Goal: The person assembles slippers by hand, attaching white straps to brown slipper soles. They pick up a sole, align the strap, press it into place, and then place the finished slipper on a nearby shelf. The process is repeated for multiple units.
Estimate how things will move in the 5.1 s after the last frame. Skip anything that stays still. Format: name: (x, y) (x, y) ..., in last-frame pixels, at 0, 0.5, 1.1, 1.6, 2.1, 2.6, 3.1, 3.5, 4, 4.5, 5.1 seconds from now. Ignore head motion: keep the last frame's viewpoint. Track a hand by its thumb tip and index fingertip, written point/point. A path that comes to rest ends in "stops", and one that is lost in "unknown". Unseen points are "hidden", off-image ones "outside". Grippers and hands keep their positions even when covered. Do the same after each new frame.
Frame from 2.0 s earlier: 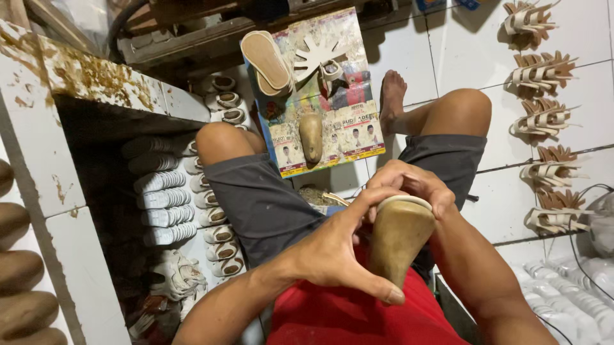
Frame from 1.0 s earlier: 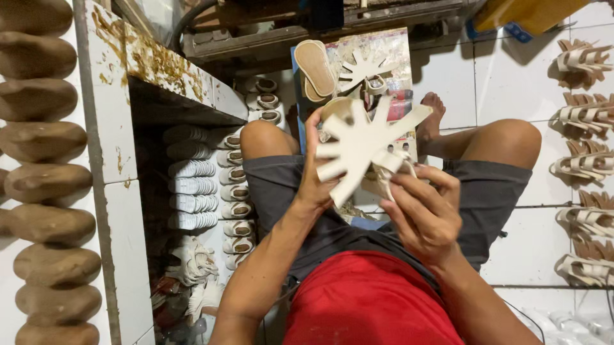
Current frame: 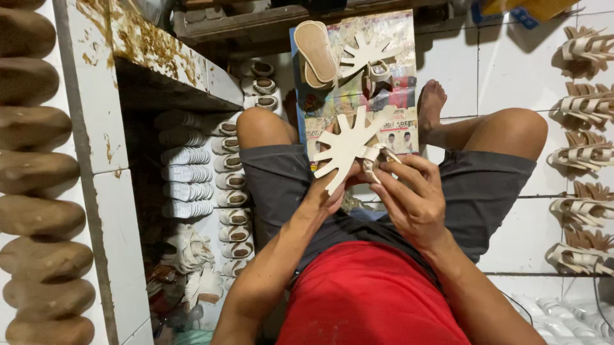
wooden shoe last with brown insole: (343, 158) (365, 150) (370, 184) (363, 210) (366, 261) (363, 271) (365, 273) (364, 274) (367, 276) (368, 276) (342, 284)
white multi-strap sandal upper: (350, 146) (357, 127) (377, 164) (371, 190) (371, 252) (362, 257) (363, 253) (363, 253) (366, 255) (367, 258) (338, 271)
left hand: (350, 173)/(343, 145) (376, 168)/(376, 149) (379, 210)/(378, 148) (373, 237)/(377, 187) (374, 313)/(377, 249) (350, 328)/(360, 236) (358, 266)/(351, 241) (355, 264)/(350, 241) (356, 271)/(354, 242) (360, 278)/(354, 242) (335, 286)/(321, 245)
right hand: (373, 184)/(377, 171) (373, 177)/(390, 165) (398, 173)/(412, 154) (380, 201)/(385, 200) (379, 261)/(393, 236) (366, 270)/(364, 249) (372, 265)/(361, 235) (371, 265)/(366, 245) (373, 270)/(365, 245) (372, 277)/(362, 246) (368, 272)/(359, 266)

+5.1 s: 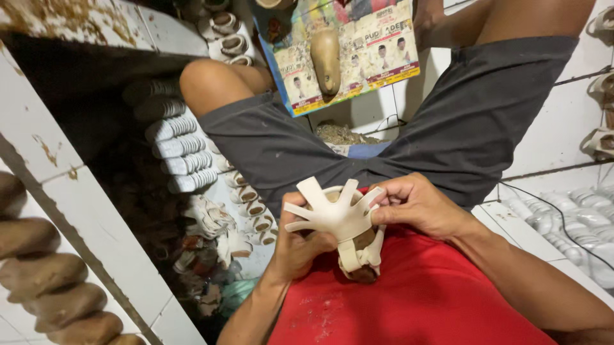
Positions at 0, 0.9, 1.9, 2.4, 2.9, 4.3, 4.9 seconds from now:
wooden shoe last with brown insole: (347, 233) (340, 246) (403, 227) (409, 217) (358, 202) (368, 223) (363, 229)
white multi-strap sandal upper: (341, 220) (330, 240) (408, 206) (420, 199) (357, 174) (372, 213) (369, 221)
left hand: (337, 239)/(318, 198) (318, 247)/(302, 209) (387, 223)/(380, 196) (375, 198)/(385, 195) (329, 182)/(340, 170) (366, 221)/(348, 170) (369, 224)/(356, 198)
right hand: (374, 214)/(364, 210) (364, 232)/(346, 209) (424, 212)/(401, 169) (438, 203)/(411, 162) (370, 184)/(352, 150) (383, 233)/(367, 151) (364, 179)/(372, 185)

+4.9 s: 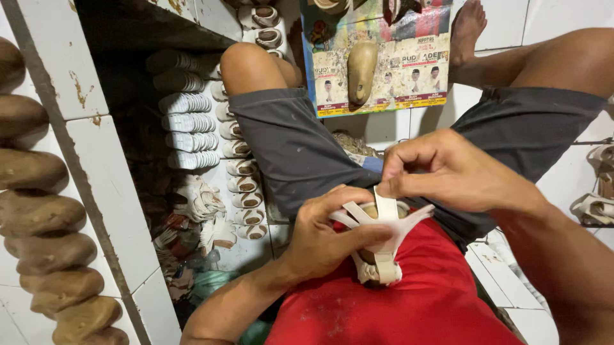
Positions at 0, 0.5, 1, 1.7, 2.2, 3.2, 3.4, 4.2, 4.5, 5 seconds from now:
wooden shoe last with brown insole: (376, 236) (381, 241) (378, 241) (383, 260) (372, 236) (369, 257) (366, 238) (368, 241) (382, 267) (397, 236)
white multi-strap sandal upper: (384, 229) (386, 239) (386, 239) (390, 267) (376, 232) (367, 265) (368, 236) (373, 244) (387, 274) (399, 225)
left hand: (383, 232)/(375, 204) (384, 247)/(375, 214) (384, 248)/(375, 214) (386, 284)/(381, 245) (370, 232)/(366, 201) (356, 273)/(355, 232) (359, 234)/(357, 210) (370, 247)/(367, 209) (380, 290)/(386, 251) (392, 240)/(382, 205)
right hand: (388, 187)/(392, 195) (388, 198)/(395, 208) (405, 217)/(399, 197) (417, 265)/(403, 246) (420, 211)/(389, 188) (387, 246)/(308, 191) (392, 202)/(360, 174) (391, 215)/(392, 220) (408, 265)/(345, 188) (417, 232)/(426, 149)

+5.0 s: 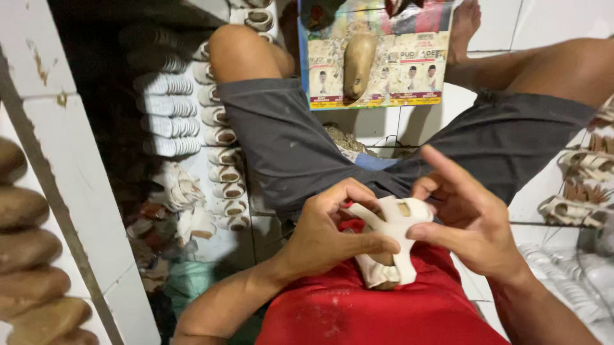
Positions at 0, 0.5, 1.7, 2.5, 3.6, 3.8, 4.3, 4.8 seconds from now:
wooden shoe last with brown insole: (393, 240) (399, 253) (392, 255) (379, 125) (402, 80) (400, 57) (313, 84) (286, 97)
white multi-strap sandal upper: (395, 228) (402, 246) (391, 252) (353, 110) (385, 58) (404, 39) (318, 81) (286, 107)
left hand: (389, 244)/(379, 207) (386, 223)/(402, 203) (387, 230)/(409, 193) (360, 117)/(369, 101) (409, 120)/(383, 79) (406, 104)/(385, 86) (302, 114)/(294, 98) (289, 112)/(287, 92)
right hand: (412, 235)/(426, 152) (431, 254)/(429, 157) (413, 269)/(431, 158) (398, 160)/(423, 120) (445, 107)/(445, 80) (452, 96)/(428, 83) (331, 123)/(324, 83) (292, 101)/(298, 87)

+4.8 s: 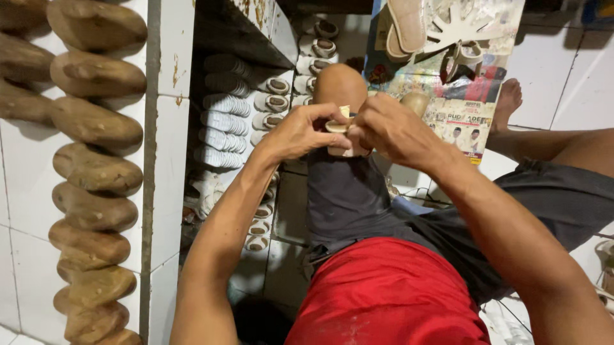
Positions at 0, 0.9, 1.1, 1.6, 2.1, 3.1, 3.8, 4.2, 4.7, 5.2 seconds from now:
wooden shoe last with brown insole: (347, 132) (347, 138) (348, 141) (358, 162) (363, 162) (390, 134) (391, 149) (403, 143) (360, 147) (362, 157)
white multi-strap sandal upper: (345, 140) (347, 144) (350, 144) (360, 159) (360, 168) (387, 125) (399, 125) (407, 151) (356, 155) (356, 159)
left hand: (347, 145)/(347, 128) (346, 144)/(344, 135) (348, 150)/(348, 139) (352, 176)/(348, 152) (349, 181)/(341, 170) (349, 152)/(392, 149) (360, 161)/(396, 160) (373, 172)/(359, 154) (351, 166)/(338, 156) (351, 174)/(350, 154)
right hand: (353, 136)/(360, 125) (351, 133)/(355, 124) (349, 141)/(355, 128) (354, 176)/(361, 143) (360, 148)/(359, 139) (374, 100)/(369, 110) (394, 119)/(405, 116) (437, 154)/(416, 99) (358, 136)/(357, 127) (370, 154)/(353, 139)

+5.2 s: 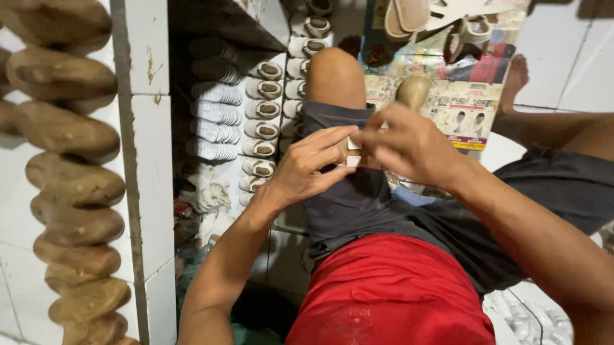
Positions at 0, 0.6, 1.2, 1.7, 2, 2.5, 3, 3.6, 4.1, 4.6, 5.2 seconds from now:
wooden shoe last with brown insole: (361, 150) (414, 89) (441, 83) (396, 92) (399, 104) (424, 128) (433, 162) (423, 248) (432, 294) (427, 289) (409, 200)
white multi-strap sandal upper: (355, 153) (417, 81) (447, 71) (395, 76) (398, 92) (425, 103) (435, 136) (428, 237) (435, 306) (429, 291) (409, 193)
left hand: (350, 168)/(348, 148) (404, 133)/(377, 107) (420, 116)/(402, 50) (370, 73)/(402, 72) (379, 83)/(408, 83) (413, 120)/(430, 86) (421, 175)/(435, 107) (424, 253)/(430, 211) (410, 318)/(429, 277) (414, 302)/(430, 269) (433, 249)/(386, 158)
right hand: (369, 147)/(351, 132) (427, 120)/(423, 75) (435, 135)/(469, 84) (456, 139)/(461, 114) (436, 150)/(439, 128) (454, 168)/(489, 130) (449, 181)/(459, 171) (429, 257)/(442, 216) (433, 326)/(458, 289) (430, 312)/(444, 275) (424, 200)/(430, 178)

